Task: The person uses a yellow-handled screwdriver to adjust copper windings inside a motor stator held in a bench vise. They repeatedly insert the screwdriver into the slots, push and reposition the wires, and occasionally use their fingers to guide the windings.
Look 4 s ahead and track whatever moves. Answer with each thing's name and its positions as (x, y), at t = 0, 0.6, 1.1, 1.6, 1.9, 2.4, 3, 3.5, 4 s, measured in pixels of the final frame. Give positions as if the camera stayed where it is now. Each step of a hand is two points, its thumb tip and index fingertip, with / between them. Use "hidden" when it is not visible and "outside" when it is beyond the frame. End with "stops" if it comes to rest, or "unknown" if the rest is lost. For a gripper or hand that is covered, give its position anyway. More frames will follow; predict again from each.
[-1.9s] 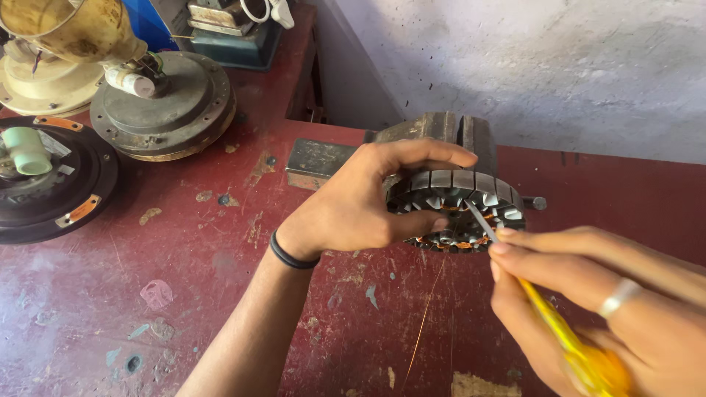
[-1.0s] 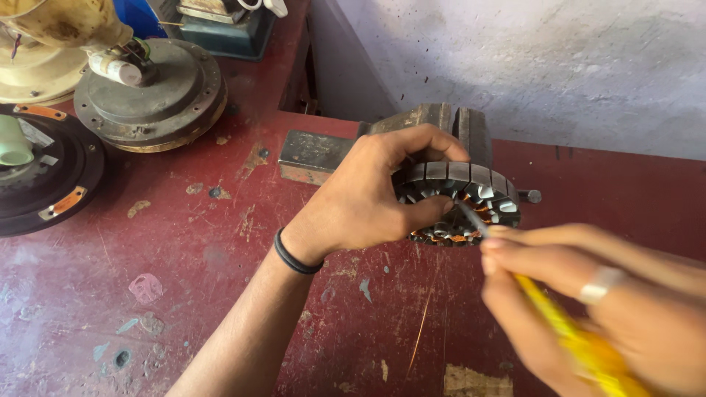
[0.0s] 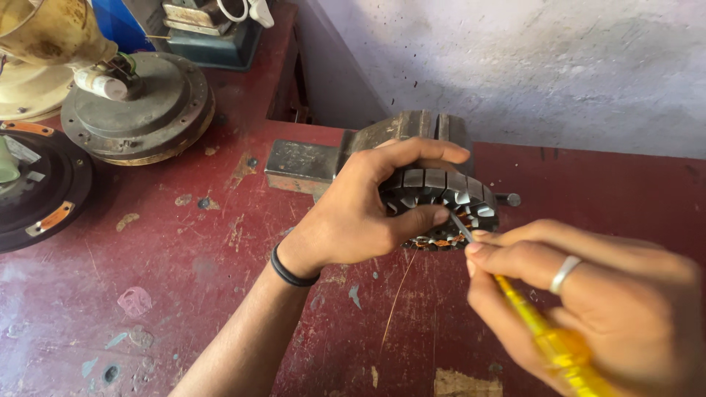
yellow-handled screwdriver: (534, 321) (586, 317) (528, 325) (513, 316) (542, 319) (567, 310) (578, 329) (544, 352) (514, 348)
right hand: (474, 270)/(480, 251) (509, 294)/(497, 255) (487, 286)/(474, 255) (487, 290)/(480, 252) (487, 271)/(499, 253) (490, 257)/(500, 245) (502, 261)/(516, 251) (498, 266)/(508, 268) (481, 267)/(486, 270)

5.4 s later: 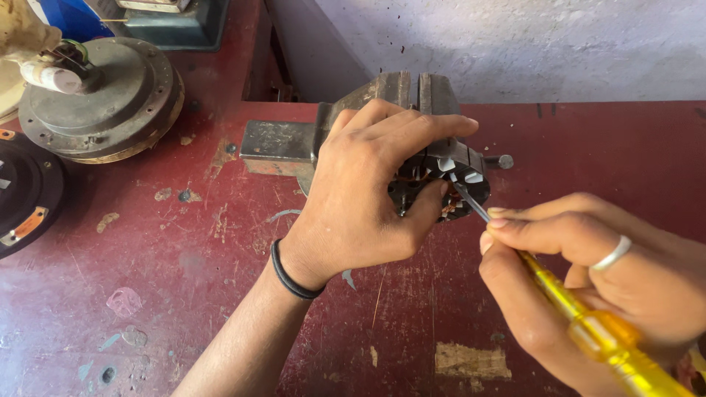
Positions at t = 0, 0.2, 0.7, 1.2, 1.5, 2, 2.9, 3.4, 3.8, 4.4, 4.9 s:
yellow-handled screwdriver: (567, 303) (518, 320) (568, 305) (539, 307) (608, 298) (556, 312) (625, 172) (620, 191) (609, 215) (585, 287) (626, 263)
left hand: (427, 194)/(467, 128) (431, 194)/(463, 125) (436, 191)/(457, 129) (438, 193)/(480, 143) (426, 204)/(480, 143) (439, 194)/(461, 119) (447, 185)/(464, 126) (437, 195)/(461, 125) (439, 195)/(460, 133) (434, 198)/(457, 127) (456, 191)/(460, 125)
right hand: (480, 246)/(496, 218) (469, 237)/(482, 244) (494, 250)/(503, 238) (472, 235)/(485, 227) (508, 232)/(523, 233) (482, 244)/(493, 242) (533, 176)/(535, 176) (540, 191)/(539, 190) (531, 200)/(532, 206) (496, 249)/(505, 234) (536, 228)/(542, 228)

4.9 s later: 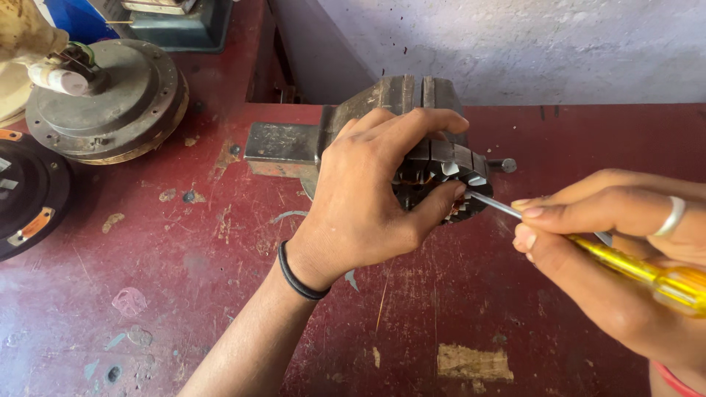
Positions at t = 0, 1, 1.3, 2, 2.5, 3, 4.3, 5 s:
yellow-handled screwdriver: (627, 264) (504, 308) (551, 298) hidden outside (399, 246) (572, 345) hidden
left hand: (457, 191)/(462, 125) (450, 197)/(466, 124) (445, 197)/(458, 121) (434, 209)/(452, 121) (377, 101)/(394, 116) (352, 144)/(354, 138) unknown
right hand: (537, 228)/(543, 228) (462, 224)/(474, 218) (488, 248)/(495, 231) (652, 120)/(619, 123) (472, 266)/(474, 255) (484, 249)/(481, 227) (511, 218)/(503, 212) (522, 228)/(517, 216)

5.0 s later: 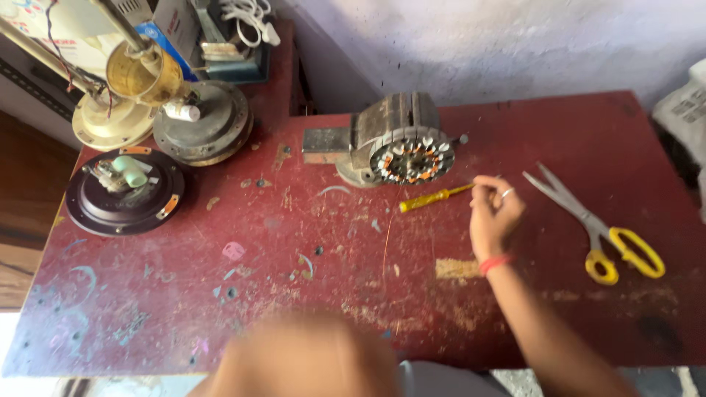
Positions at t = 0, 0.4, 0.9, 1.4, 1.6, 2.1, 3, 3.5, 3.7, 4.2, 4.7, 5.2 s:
thin copper wire strand: (388, 232) (386, 231) (408, 204) (417, 171) (416, 176) (414, 179) (409, 215) (410, 224) (409, 224) (412, 224) (416, 230) (418, 239)
left hand: (414, 293)/(429, 283) (366, 189)/(394, 154) (408, 181)/(412, 165) (400, 157)/(397, 151) (400, 154)/(395, 152) (417, 184)/(403, 176) (406, 242)/(415, 241) (408, 254)/(418, 254) (410, 252)/(420, 252) (414, 254)/(425, 251) (404, 271)/(418, 263) (390, 312)/(408, 304)
right hand: (477, 185)/(474, 178) (404, 172)/(407, 178) (415, 214)/(412, 212) (417, 121)/(417, 119) (411, 119)/(412, 120) (413, 122)/(412, 126) (412, 127)/(409, 128) (413, 154)/(420, 117) (405, 152)/(413, 116) (407, 158)/(409, 126) (409, 162)/(412, 128) (436, 177)/(438, 169)

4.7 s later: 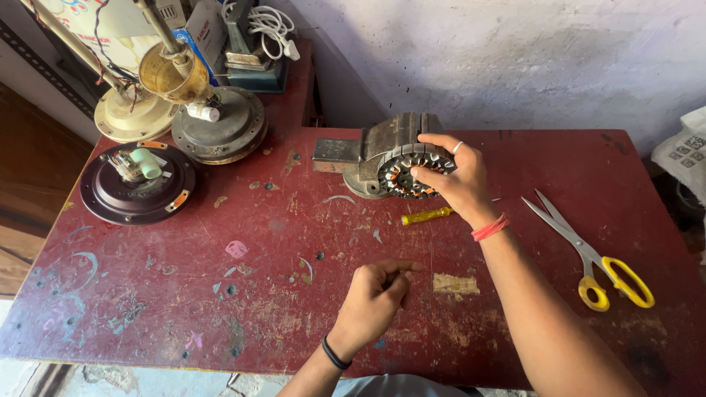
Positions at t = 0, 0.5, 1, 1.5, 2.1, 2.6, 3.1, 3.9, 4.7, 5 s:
thin copper wire strand: (417, 237) (418, 247) (424, 242) (419, 215) (410, 204) (425, 173) (416, 169) (419, 191) (421, 210) (419, 204)
left hand: (404, 276)/(418, 269) (387, 315)/(405, 308) (369, 317)/(402, 290) (415, 187)/(416, 175) (416, 185)/(416, 174) (406, 165)/(406, 174) (404, 160)/(411, 176) (412, 175)/(421, 189) (423, 220)/(433, 233) (426, 211)/(436, 224)
right hand: (415, 171)/(420, 140) (440, 188)/(442, 180) (417, 210)/(414, 204) (426, 231)/(418, 228) (415, 217)/(411, 218) (427, 141)/(427, 140) (421, 141)/(420, 143) (409, 141)/(412, 149) (411, 175)/(419, 129) (407, 170)/(414, 132)

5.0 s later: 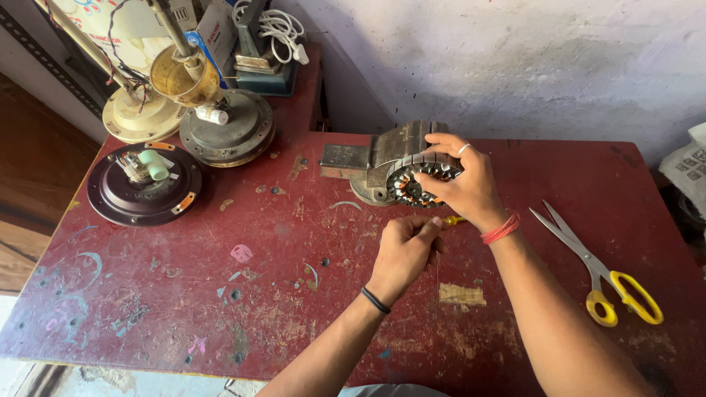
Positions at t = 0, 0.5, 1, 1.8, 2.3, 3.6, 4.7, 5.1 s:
thin copper wire strand: (430, 212) (432, 217) (430, 234) (436, 255) (430, 237) (436, 205) (419, 249) (418, 262)
left hand: (437, 220)/(447, 232) (439, 224)/(447, 236) (436, 246)/(444, 260) (422, 281)/(431, 281) (416, 365)/(428, 366) (427, 199)/(429, 192) (417, 171)/(425, 183) (422, 182)/(433, 198)
right hand: (419, 177)/(427, 139) (411, 177)/(423, 134) (420, 181)/(421, 153) (425, 192)/(449, 163) (426, 209)/(424, 204) (446, 208)/(442, 205) (424, 149)/(424, 152) (424, 150)/(426, 154)

